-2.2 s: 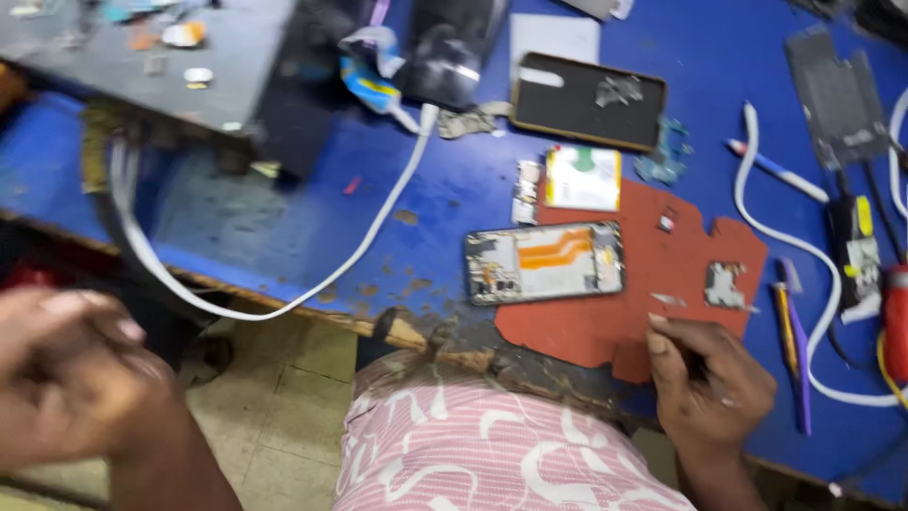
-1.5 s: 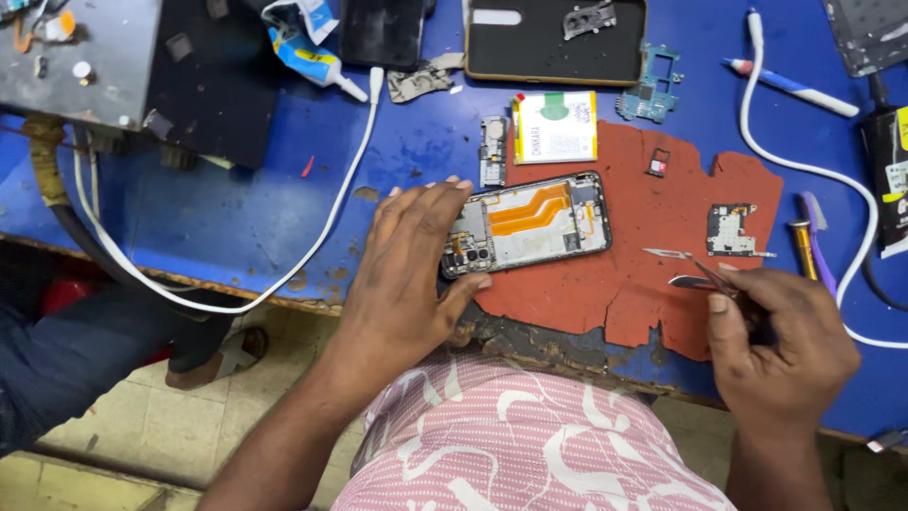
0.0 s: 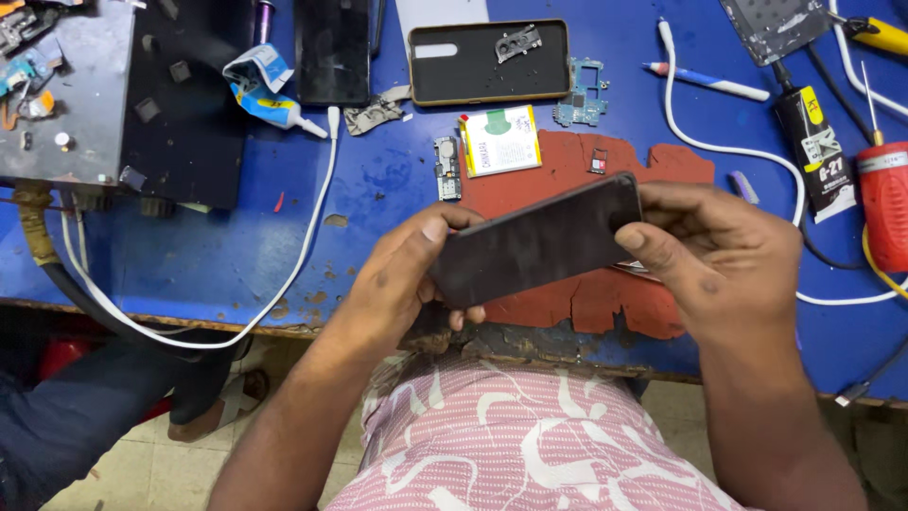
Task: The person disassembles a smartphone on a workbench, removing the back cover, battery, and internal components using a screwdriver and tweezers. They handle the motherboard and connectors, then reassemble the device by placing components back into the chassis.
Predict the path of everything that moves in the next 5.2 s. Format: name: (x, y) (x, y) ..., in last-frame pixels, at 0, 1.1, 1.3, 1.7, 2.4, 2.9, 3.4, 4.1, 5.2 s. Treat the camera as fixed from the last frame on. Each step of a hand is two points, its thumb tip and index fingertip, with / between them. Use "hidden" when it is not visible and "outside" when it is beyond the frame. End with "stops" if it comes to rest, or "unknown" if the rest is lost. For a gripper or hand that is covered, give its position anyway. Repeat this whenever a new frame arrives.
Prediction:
opened smartphone chassis with black screen: (536, 241) (531, 240) (521, 237) (516, 231) (525, 250) (530, 254) (531, 255) (531, 257) (510, 268)
long metal tweezers: (638, 270) (638, 270) (652, 268) (756, 268) (782, 326) (778, 320) (771, 330) (758, 305) (751, 323)
left hand: (433, 221)/(480, 234) (524, 266)/(523, 188) (522, 273)/(508, 190) (525, 272)/(504, 182) (523, 277)/(543, 212) (537, 283)/(553, 215) (539, 287)/(554, 219) (525, 268)/(554, 228) (549, 291)/(552, 267)
right hand: (626, 229)/(633, 187) (620, 263)/(631, 216) (653, 274)/(659, 240) (731, 259)/(735, 251) (720, 312)/(752, 283) (701, 284)/(740, 277) (688, 283)/(732, 280) (682, 276)/(731, 268) (674, 302)/(709, 299)

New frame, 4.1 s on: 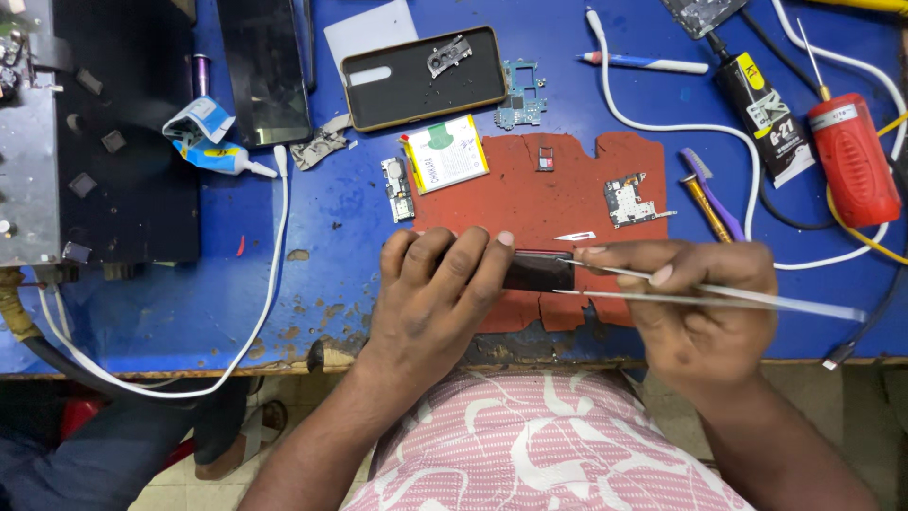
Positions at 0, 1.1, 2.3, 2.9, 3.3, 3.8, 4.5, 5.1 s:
opened smartphone chassis with black screen: (497, 267) (479, 279) (469, 284) (472, 274) (477, 272) (496, 271) (477, 268) (458, 270)
long metal tweezers: (709, 295) (702, 314) (692, 346) (708, 377) (672, 394) (714, 286) (700, 323) (672, 342)
left hand: (489, 280)/(504, 239) (515, 299)/(511, 276) (539, 313)/(527, 298) (540, 297)/(504, 270) (545, 302)/(510, 273) (553, 299)/(519, 281) (525, 294)/(478, 262) (475, 291)/(443, 260)
right hand: (634, 273)/(678, 261) (627, 300)/(660, 294) (605, 327)/(644, 318) (627, 343)/(665, 336) (599, 344)/(629, 350) (600, 291)/(643, 264) (590, 302)/(629, 300) (579, 320)/(607, 313)

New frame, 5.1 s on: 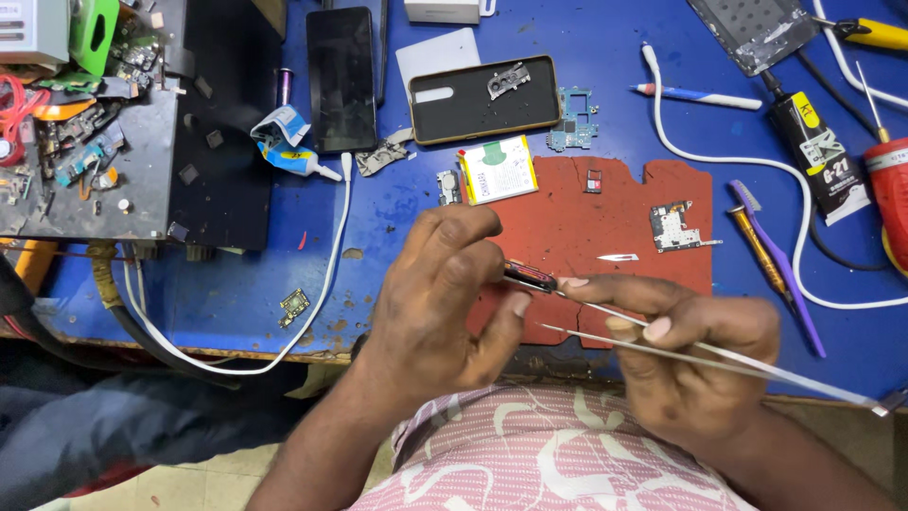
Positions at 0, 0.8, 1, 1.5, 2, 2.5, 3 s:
opened smartphone chassis with black screen: (508, 270) (491, 282) (491, 283) (492, 283) (497, 282) (495, 277) (501, 275)
long metal tweezers: (717, 356) (666, 368) (659, 378) (656, 387) (646, 391) (638, 394) (616, 370)
left hand: (521, 292)/(497, 258) (494, 280)/(473, 267) (491, 279)/(473, 267) (490, 283)/(473, 270) (493, 278)/(474, 269) (538, 289)/(486, 265) (531, 290)/(510, 269)
right hand: (621, 329)/(650, 324) (585, 340)/(607, 341) (586, 345)/(599, 353) (581, 352)/(596, 359) (566, 335)/(589, 348) (556, 349)/(584, 348) (546, 329)/(572, 338)

